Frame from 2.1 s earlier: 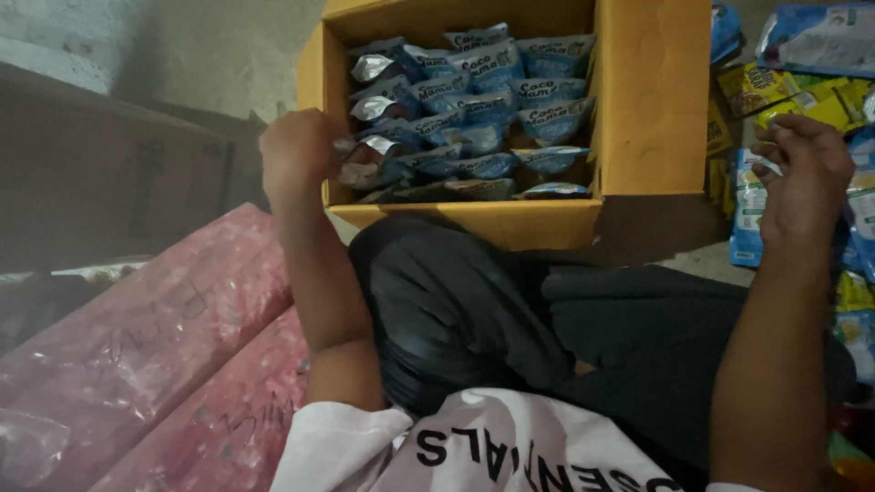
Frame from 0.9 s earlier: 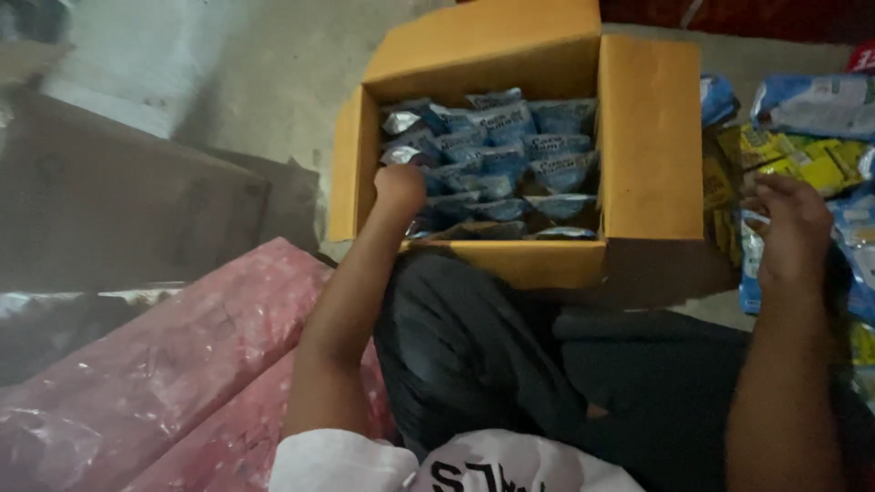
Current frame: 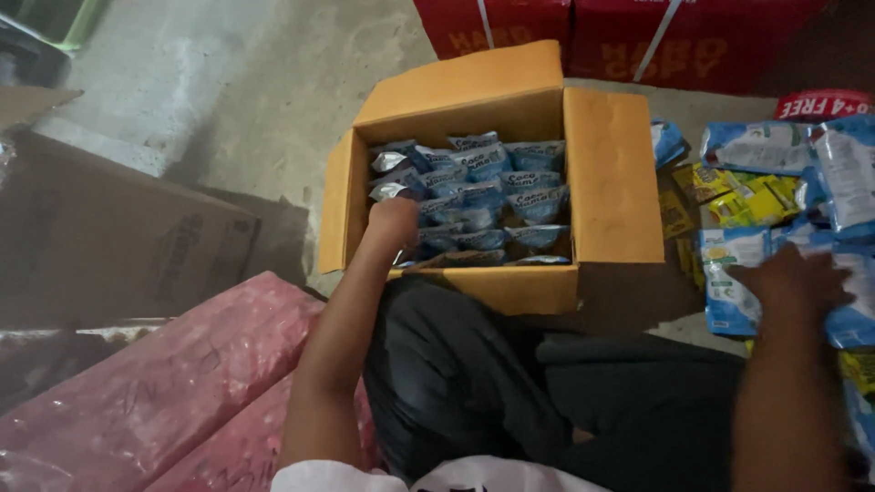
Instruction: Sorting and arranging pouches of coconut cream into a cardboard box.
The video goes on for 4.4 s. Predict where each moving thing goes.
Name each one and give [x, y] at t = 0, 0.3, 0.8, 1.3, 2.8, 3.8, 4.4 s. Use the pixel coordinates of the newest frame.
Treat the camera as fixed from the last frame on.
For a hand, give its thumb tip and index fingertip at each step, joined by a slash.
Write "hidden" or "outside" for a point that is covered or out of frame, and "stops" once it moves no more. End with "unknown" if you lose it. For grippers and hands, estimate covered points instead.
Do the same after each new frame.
blue coconut cream pouch: [797, 243] [797, 243] [791, 255] [742, 215] [393, 146] [389, 154] [393, 155]
left hand: [408, 224]/[405, 220] [424, 227]/[409, 224] [431, 223]/[415, 222] [471, 214]/[460, 190] [389, 129]/[397, 116] [386, 133]/[390, 121] [382, 137]/[391, 122]
right hand: [732, 265]/[803, 240] [731, 262]/[813, 240] [752, 249]/[774, 254] [774, 204]/[757, 188] [646, 224]/[643, 203] [649, 215]/[644, 199] [649, 214]/[644, 199]

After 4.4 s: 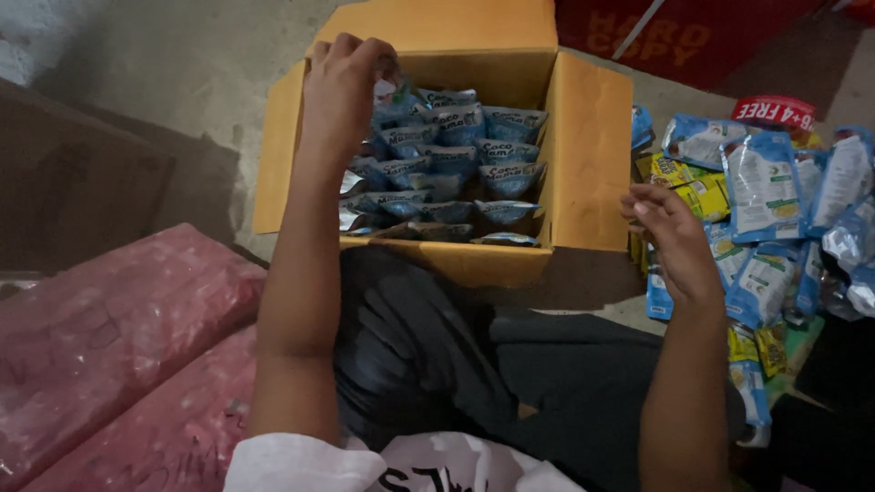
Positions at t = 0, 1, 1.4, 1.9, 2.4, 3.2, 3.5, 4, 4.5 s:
blue coconut cream pouch: [390, 96] [400, 107] [400, 110] [400, 115] [399, 123] [399, 123] [399, 123] hidden hidden
blue coconut cream pouch: [660, 287] [660, 287] [660, 287] [682, 249] [761, 226] [601, 170] [424, 40] [397, 125] [406, 118]
left hand: [373, 72]/[387, 56] [402, 124]/[398, 96] [402, 128]/[405, 112] [408, 111]/[394, 89] [508, 141]/[511, 89] [554, 168]/[562, 126] [391, 50]/[372, 14] [389, 102]/[396, 77] [394, 90]/[402, 75]
right hand: [639, 205]/[634, 188] [630, 206]/[625, 191] [765, 238]/[801, 227] [642, 241]/[702, 225] [771, 217]/[821, 207] [664, 217]/[644, 186] [677, 204]/[673, 190] stops

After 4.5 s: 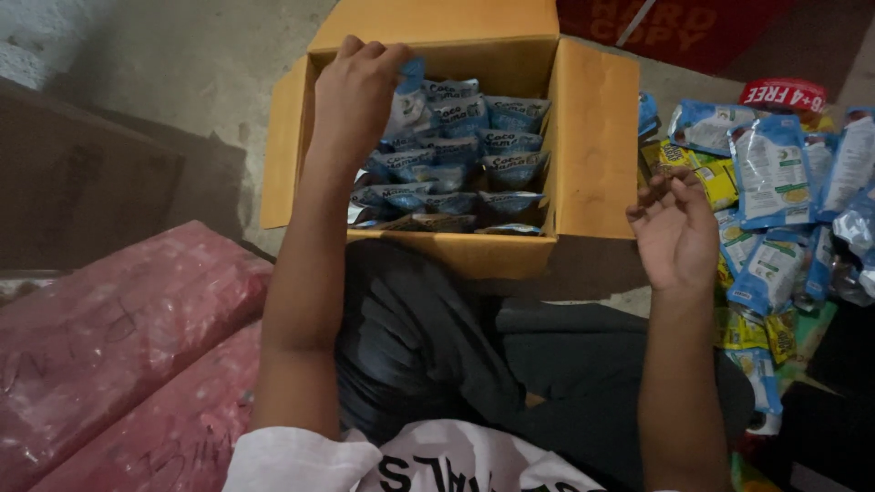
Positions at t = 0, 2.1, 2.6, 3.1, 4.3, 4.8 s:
right hand: [679, 186]/[678, 173] [705, 182]/[697, 175] [673, 182]/[666, 185] [650, 179]/[647, 183] [731, 252]/[788, 243] [776, 255]/[820, 270]

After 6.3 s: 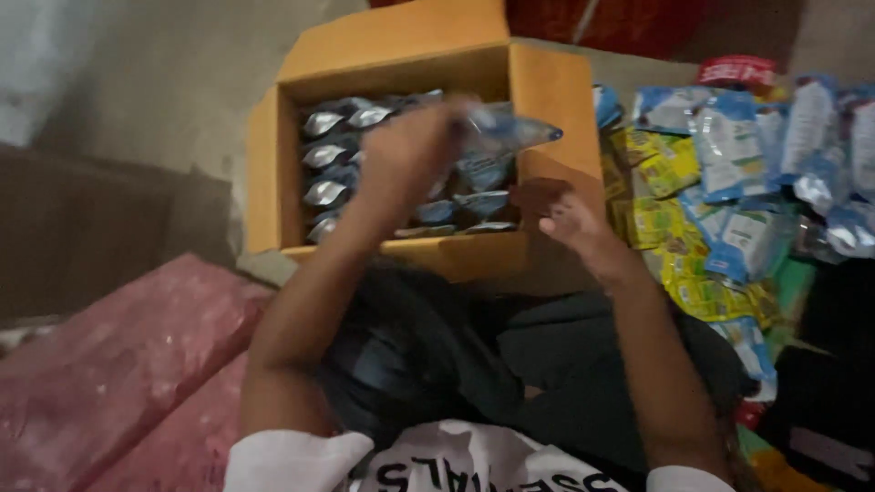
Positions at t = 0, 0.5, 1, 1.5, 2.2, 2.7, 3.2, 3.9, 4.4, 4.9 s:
blue coconut cream pouch: [499, 130] [367, 156] [377, 156] [386, 178] [390, 206] hidden hidden hidden hidden hidden
left hand: [465, 136]/[470, 113] [363, 137]/[345, 128] [366, 147]/[361, 129] [365, 163]/[364, 164] [388, 192]/[384, 186] [420, 187]/[417, 189] [416, 184]/[417, 186] [423, 182]/[420, 182] [427, 183]/[419, 166] [403, 132]/[391, 139]
right hand: [548, 220]/[540, 184] [545, 213]/[530, 189] [543, 211]/[530, 189] [544, 212]/[532, 191] [554, 202]/[544, 177] [599, 184]/[590, 169] [611, 179]/[602, 166] [653, 174]/[656, 160] [724, 183]/[747, 190] [720, 171]/[718, 179]

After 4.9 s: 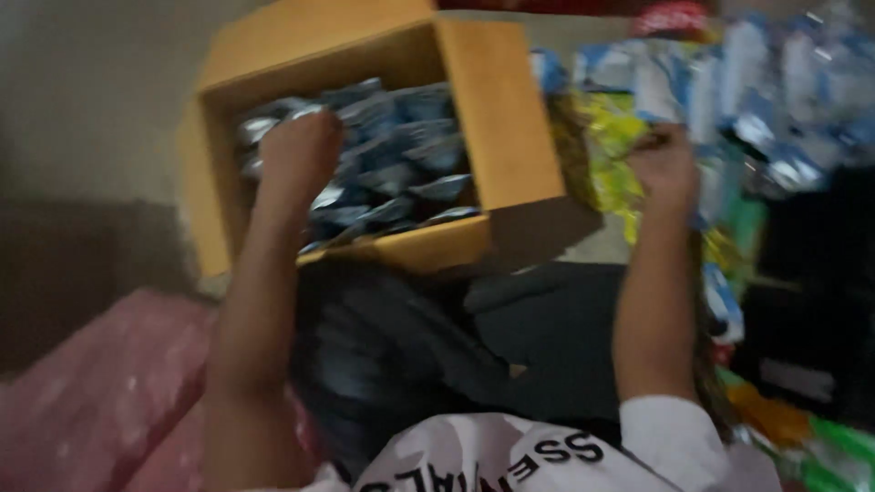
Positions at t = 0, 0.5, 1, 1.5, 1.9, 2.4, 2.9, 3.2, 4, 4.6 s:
blue coconut cream pouch: [662, 89] [679, 116] [589, 158] [412, 200] [272, 235] [322, 227] [334, 231] hidden hidden hidden
blue coconut cream pouch: [703, 195] [703, 195] [703, 195] [703, 195] [703, 195] [703, 195] [703, 195] [703, 195] [697, 161] [694, 143]
left hand: [336, 133]/[325, 141] [332, 194]/[325, 184] [352, 173]/[332, 143] [388, 198]/[389, 157] [314, 225]/[281, 196] [344, 225]/[331, 199] [352, 243]/[348, 209] [359, 223]/[338, 199] [352, 230]/[335, 230] [344, 219]/[337, 217]
right hand: [664, 122]/[664, 131] [744, 126]/[737, 86] [626, 189]/[633, 136] [503, 254]/[497, 216] [585, 149]/[586, 136] [600, 143]/[600, 129] [587, 146]/[585, 132] [584, 149]/[583, 135] [656, 135]/[660, 125] [662, 170]/[695, 153]

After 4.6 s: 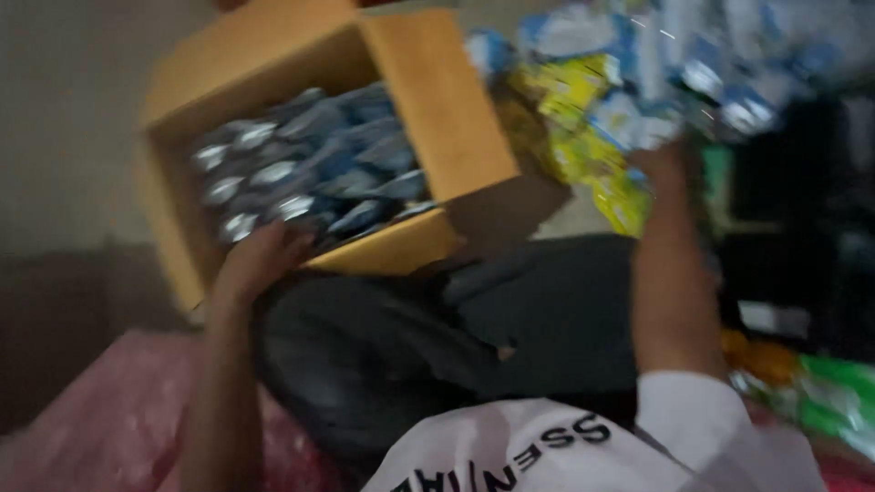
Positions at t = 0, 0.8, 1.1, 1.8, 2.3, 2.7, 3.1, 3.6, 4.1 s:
blue coconut cream pouch: [654, 126] [551, 106] [519, 138] [440, 179] [524, 128] [528, 127] [533, 132] [520, 139] [483, 131]
blue coconut cream pouch: [263, 148] [263, 148] [263, 148] [263, 148] [314, 150] [325, 127] [357, 116] [381, 124] [363, 113]
left hand: [308, 242]/[302, 240] [538, 255]/[534, 168] [530, 269]/[534, 190] [381, 188]/[376, 116] [305, 135]/[298, 137] [312, 116]/[317, 119] [357, 100]/[359, 95] [391, 114]/[380, 93] [540, 244]/[556, 174]
right hand: [627, 155]/[658, 134] [562, 179]/[536, 146] [599, 176]/[522, 149] [500, 246]/[512, 146] [534, 185]/[523, 153] [540, 183]/[528, 150] [543, 183]/[533, 149] [538, 185]/[534, 148] [578, 180]/[533, 151]

